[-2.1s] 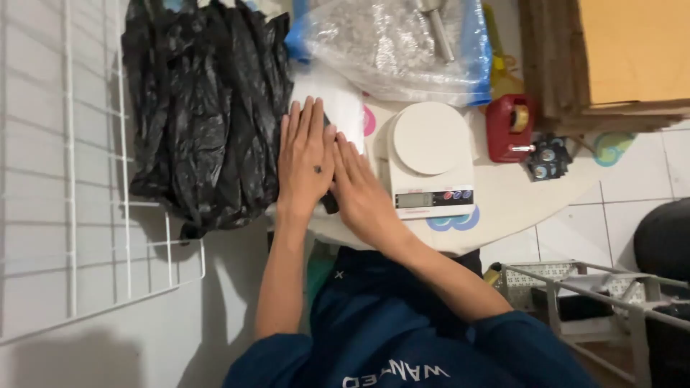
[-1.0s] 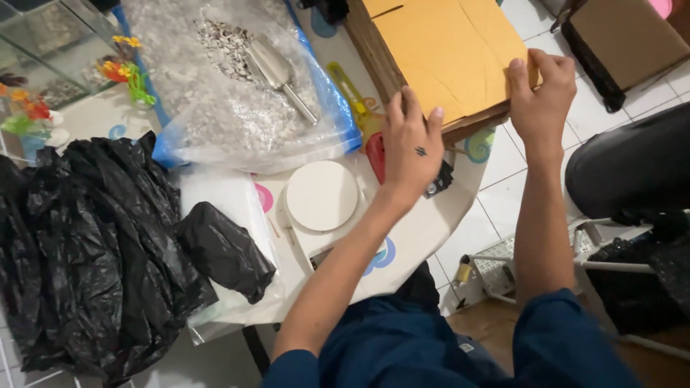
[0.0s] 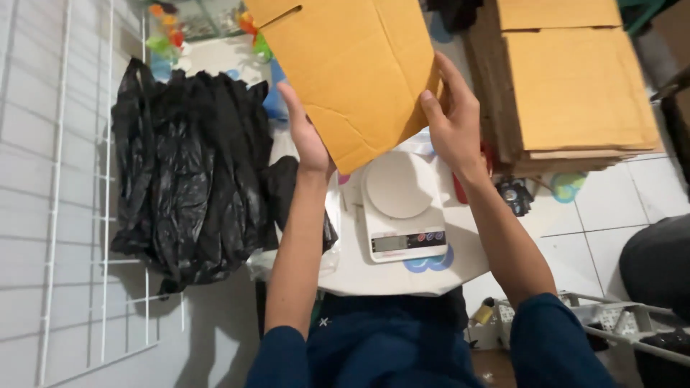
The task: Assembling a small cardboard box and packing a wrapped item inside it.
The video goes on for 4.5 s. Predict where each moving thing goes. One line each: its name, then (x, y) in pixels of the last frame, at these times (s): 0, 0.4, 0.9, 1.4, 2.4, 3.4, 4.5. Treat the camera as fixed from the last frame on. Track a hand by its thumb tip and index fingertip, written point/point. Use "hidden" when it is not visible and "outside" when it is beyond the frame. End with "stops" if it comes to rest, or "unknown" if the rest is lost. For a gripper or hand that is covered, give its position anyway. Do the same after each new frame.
small yellow-brown cardboard box: (347, 70) (346, 74) (361, 74) (373, 68) (408, 106) (416, 94) (391, 94)
left hand: (283, 88)/(326, 55) (275, 93)/(311, 64) (317, 102)/(326, 99) (326, 100)/(317, 123) (316, 106)/(298, 92) (336, 105)/(308, 87) (299, 121)/(295, 61)
right hand: (428, 93)/(437, 54) (420, 110)/(444, 63) (453, 95)/(441, 79) (471, 88)/(452, 87) (487, 106)/(461, 67) (485, 109)/(489, 55) (426, 150)/(483, 88)

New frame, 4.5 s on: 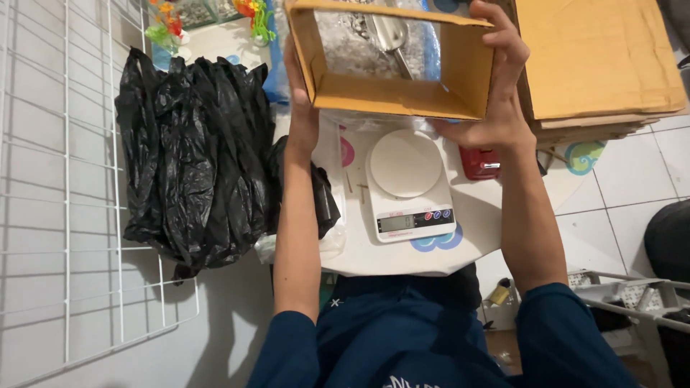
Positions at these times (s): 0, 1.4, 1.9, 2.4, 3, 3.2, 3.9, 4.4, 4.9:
small yellow-brown cardboard box: (392, 63) (405, 78) (404, 78) (390, 78) (393, 77) (386, 77) (396, 58) (390, 36) (390, 47)
left hand: (299, 96)/(292, 34) (315, 98)/(316, 28) (328, 98)/(319, 30) (338, 83)/(314, 38) (341, 80)/(314, 31) (330, 78)/(307, 38) (270, 88)/(291, 21) (330, 79)/(292, 26) (286, 101)/(295, 49)
right hand: (429, 118)/(486, 44) (491, 53)/(483, 17) (462, 59)/(485, 18) (450, 66)/(467, 27) (452, 64)/(474, 3) (448, 75)/(469, 1) (477, 82)/(503, 2) (489, 78)/(504, 21) (495, 64)/(477, 43)

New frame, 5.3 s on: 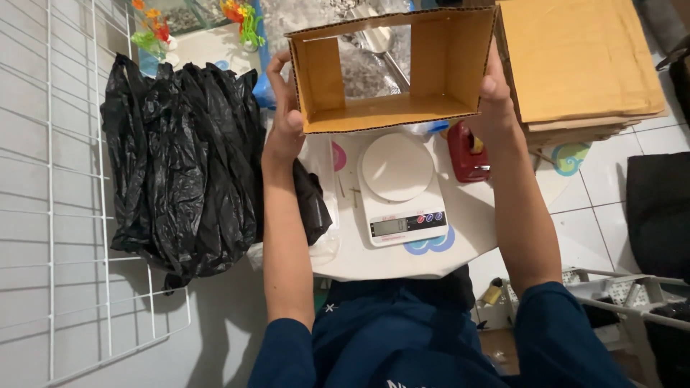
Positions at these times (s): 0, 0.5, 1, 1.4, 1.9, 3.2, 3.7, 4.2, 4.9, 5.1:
small yellow-brown cardboard box: (390, 71) (396, 85) (391, 85) (384, 89) (374, 80) (391, 57) (419, 51) (406, 52) stops
left hand: (298, 117)/(293, 53) (320, 132)/(292, 38) (306, 127)/(300, 47) (325, 98)/(302, 51) (317, 81)/(287, 41) (337, 91)/(311, 46) (388, 95)/(390, 79) (382, 102)/(384, 91) (371, 108)/(371, 116) (362, 112)/(364, 122)
right hand: (479, 83)/(456, 23) (438, 89)/(459, 20) (442, 84)/(455, 13) (441, 87)/(446, 15) (466, 84)/(456, 5) (459, 73)/(468, 17) (496, 52)/(489, 43) (428, 80)/(435, 38) (405, 113)/(449, 85) (407, 112)/(450, 89)

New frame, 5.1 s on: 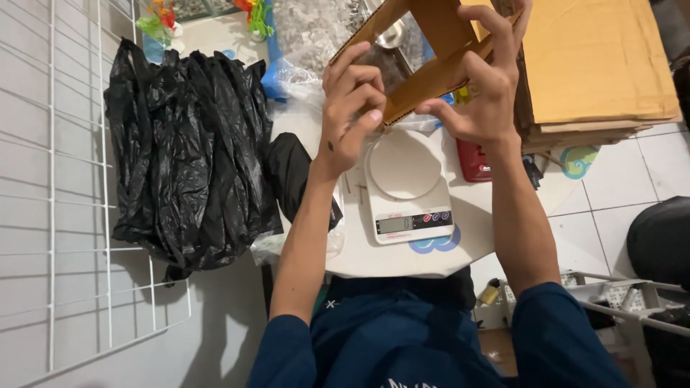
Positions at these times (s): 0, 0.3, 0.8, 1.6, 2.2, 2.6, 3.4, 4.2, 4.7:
small yellow-brown cardboard box: (423, 50) (424, 51) (418, 52) (422, 48) (420, 47) (420, 43) (416, 42) (433, 57) (400, 66)
left hand: (377, 108)/(378, 118) (376, 111)/(375, 119) (382, 112)/(385, 118) (406, 95)/(379, 73) (385, 86)/(345, 53) (381, 87)/(342, 51) (353, 83)/(326, 58) (384, 105)/(375, 43) (361, 130)/(371, 46)
right hand: (423, 110)/(467, 88) (414, 91)/(455, 85) (401, 77)/(445, 56) (450, 33)/outside (463, 45)/(511, 10) (465, 36)/outside (456, 23)/outside (452, 44)/outside (424, 53)/outside

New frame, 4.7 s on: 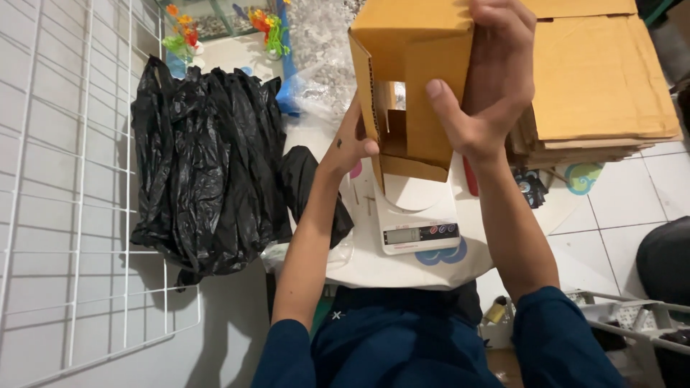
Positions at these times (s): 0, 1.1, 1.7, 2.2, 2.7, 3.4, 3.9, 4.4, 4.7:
small yellow-brown cardboard box: (412, 86) (425, 65) (422, 69) (415, 72) (398, 74) (385, 114) (345, 191) (339, 193) (335, 195)
left hand: (373, 145)/(384, 67) (403, 170)/(359, 52) (421, 128)/(362, 64) (395, 149)/(378, 83) (386, 149)/(391, 92) (302, 84)/(384, 73) (292, 144)/(301, 117) (313, 158)/(304, 125) (336, 177)/(303, 130)
right hand: (435, 75)/(478, 15) (454, 102)/outside (460, 106)/(489, 60) (456, 99)/(477, 23) (451, 121)/(422, 81) (413, 164)/(420, 19) (348, 139)/(356, 122) (357, 152)/(366, 113) (349, 153)/(343, 129)

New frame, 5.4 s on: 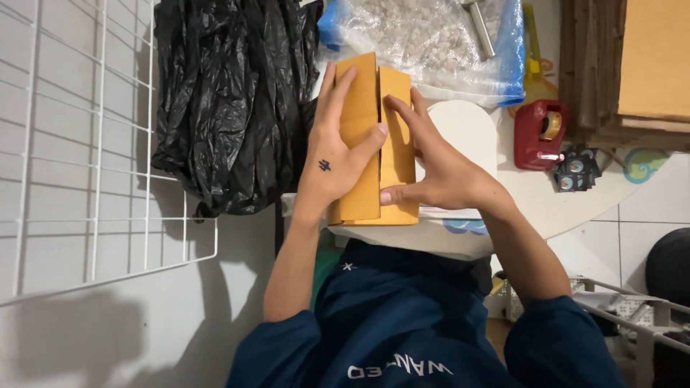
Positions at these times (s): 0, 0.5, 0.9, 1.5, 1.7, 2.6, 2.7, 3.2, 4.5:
small yellow-brown cardboard box: (373, 145) (370, 148) (370, 151) (371, 144) (370, 145) (361, 139) (360, 139) (361, 136) (366, 139)
left hand: (383, 124)/(352, 67) (383, 146)/(357, 93) (379, 159)/(368, 111) (377, 157)/(391, 116) (381, 162)/(397, 124) (353, 142)/(331, 99) (352, 140)/(330, 97) (326, 157)/(347, 84) (352, 112)/(370, 79)
right hand: (380, 196)/(387, 97) (384, 148)/(399, 68) (397, 119)/(408, 89) (405, 123)/(425, 97) (425, 86)/(416, 99) (365, 94)/(386, 60) (377, 88)/(383, 55) (374, 68)/(375, 74) (398, 71)/(366, 61)

